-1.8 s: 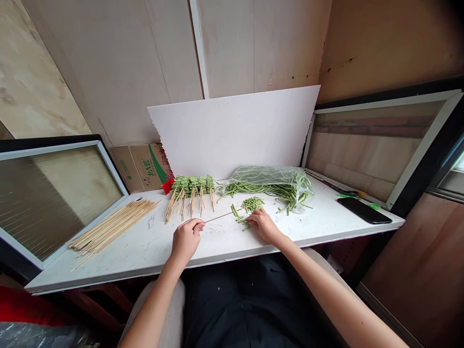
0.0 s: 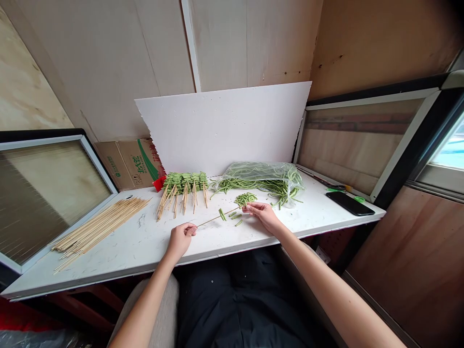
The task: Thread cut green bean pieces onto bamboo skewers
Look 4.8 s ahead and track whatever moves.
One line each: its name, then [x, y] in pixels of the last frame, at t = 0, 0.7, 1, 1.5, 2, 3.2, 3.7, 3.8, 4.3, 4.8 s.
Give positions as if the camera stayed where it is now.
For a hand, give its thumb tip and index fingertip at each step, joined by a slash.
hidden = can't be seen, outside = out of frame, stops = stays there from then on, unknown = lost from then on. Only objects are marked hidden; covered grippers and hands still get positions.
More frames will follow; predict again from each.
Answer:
cut green bean piece: [244, 208] [245, 207] [246, 209] [247, 208] [246, 208] [242, 212] [233, 215] [231, 216] [229, 216] [228, 213]
right hand: [247, 206]/[244, 205] [248, 206]/[245, 206] [248, 207]/[245, 208] [249, 206]/[245, 208] [245, 206]/[245, 210] [244, 209]/[246, 213] [235, 215]/[237, 220] [233, 216]/[235, 221] [231, 218]/[233, 221] [236, 220]/[233, 217]

